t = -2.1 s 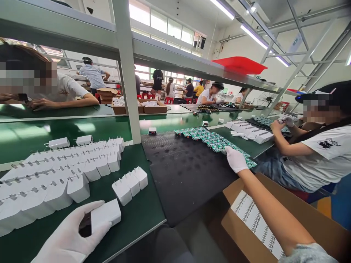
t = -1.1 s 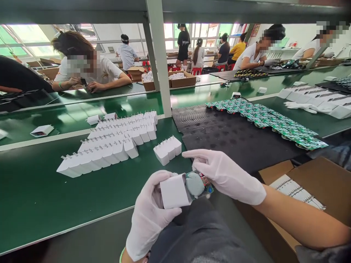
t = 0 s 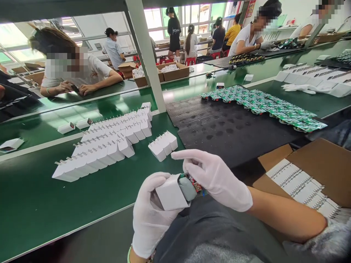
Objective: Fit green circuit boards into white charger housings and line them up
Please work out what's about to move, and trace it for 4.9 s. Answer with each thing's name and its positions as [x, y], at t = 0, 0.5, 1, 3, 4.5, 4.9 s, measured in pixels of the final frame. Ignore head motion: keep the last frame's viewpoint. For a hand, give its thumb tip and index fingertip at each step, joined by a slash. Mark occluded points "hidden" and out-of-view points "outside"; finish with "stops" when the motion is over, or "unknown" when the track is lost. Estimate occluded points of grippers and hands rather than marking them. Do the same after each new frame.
white charger housing: [172, 194] [173, 197] [174, 201] hidden hidden hidden
green circuit board: [191, 187] [187, 193] [183, 199] hidden hidden hidden
white charger housing: [163, 146] [163, 146] [163, 146] [163, 146] [143, 153] [178, 170]
green circuit board: hidden hidden hidden hidden [259, 106] [217, 160]
white charger housing: [157, 150] [157, 150] [157, 150] [157, 150] [150, 164] [147, 162]
left hand: [181, 196]/[164, 181] [181, 196]/[168, 180] [187, 198]/[173, 182] [169, 131]/[161, 118] [147, 155]/[137, 144] [178, 180]/[171, 159]
right hand: [187, 166]/[170, 160] [186, 168]/[166, 164] [182, 176]/[157, 174] [200, 151]/[194, 142] [251, 105]/[249, 108] [211, 145]/[199, 139]

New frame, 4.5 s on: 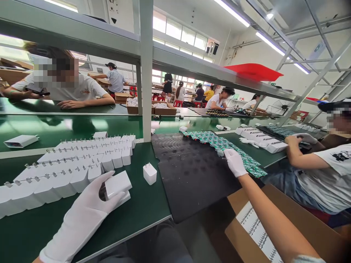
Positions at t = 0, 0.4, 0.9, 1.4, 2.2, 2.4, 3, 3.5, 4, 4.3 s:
white charger housing: [118, 184] [154, 208] [158, 226] [157, 236] [154, 241] [153, 238] [144, 237] [142, 253] [152, 255] [156, 260]
green circuit board: [225, 151] [192, 198] [180, 220] [167, 234] [165, 239] [166, 238] [166, 236] [156, 251] [167, 254] [172, 260]
left hand: [123, 187]/[114, 173] [151, 220]/[148, 194] [164, 232]/[156, 207] [171, 245]/[157, 214] [163, 251]/[153, 219] [149, 251]/[156, 221] outside/[142, 220] outside/[136, 231] outside/[129, 217] outside/[135, 222]
right hand: [220, 150]/[219, 151] [188, 181]/[178, 175] [174, 200]/[160, 186] [172, 203]/[154, 195] [168, 225]/[141, 224] [170, 204]/[152, 204] [162, 253]/[161, 210] outside/[163, 203] [168, 236]/[132, 228] [173, 235]/[135, 232]

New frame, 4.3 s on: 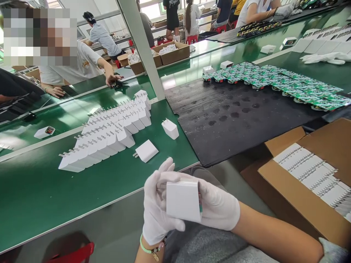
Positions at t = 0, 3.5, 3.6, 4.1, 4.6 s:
white charger housing: [171, 129] hidden [178, 141] [179, 172] [184, 179]
green circuit board: hidden [345, 96] [305, 105] [203, 168] [198, 169]
right hand: [198, 184]/[160, 179] outside/[342, 93] [328, 92]/[298, 106] [195, 148]/[209, 173] [192, 147]/[206, 166]

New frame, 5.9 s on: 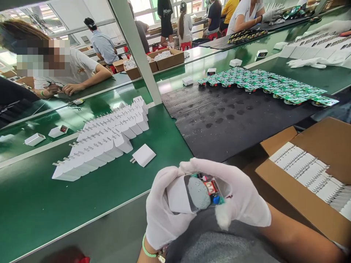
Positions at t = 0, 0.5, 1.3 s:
white charger housing: [180, 195] [177, 202] [180, 203]
green circuit board: [204, 191] [202, 203] [193, 203]
left hand: [199, 202]/[178, 171] [197, 206]/[175, 176] [198, 207]/[169, 174]
right hand: [210, 237]/[191, 163] [199, 253]/[186, 174] [193, 196]/[165, 182]

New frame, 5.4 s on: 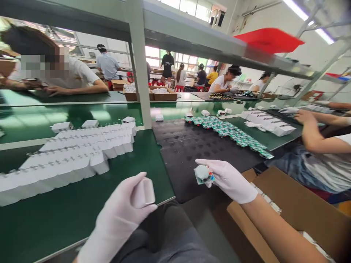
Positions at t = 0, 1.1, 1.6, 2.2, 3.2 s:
white charger housing: [144, 193] [152, 219] [151, 231] [152, 233] [153, 239]
green circuit board: [203, 175] [170, 210] [170, 226] [169, 229] [173, 236]
left hand: [148, 196]/[142, 175] [163, 220]/[158, 197] [168, 227]/[162, 205] [164, 226]/[161, 206] [169, 235]/[165, 213]
right hand: [206, 163]/[195, 163] [169, 191]/[158, 189] [174, 204]/[155, 194] [181, 209]/[159, 203] [185, 213]/[163, 205]

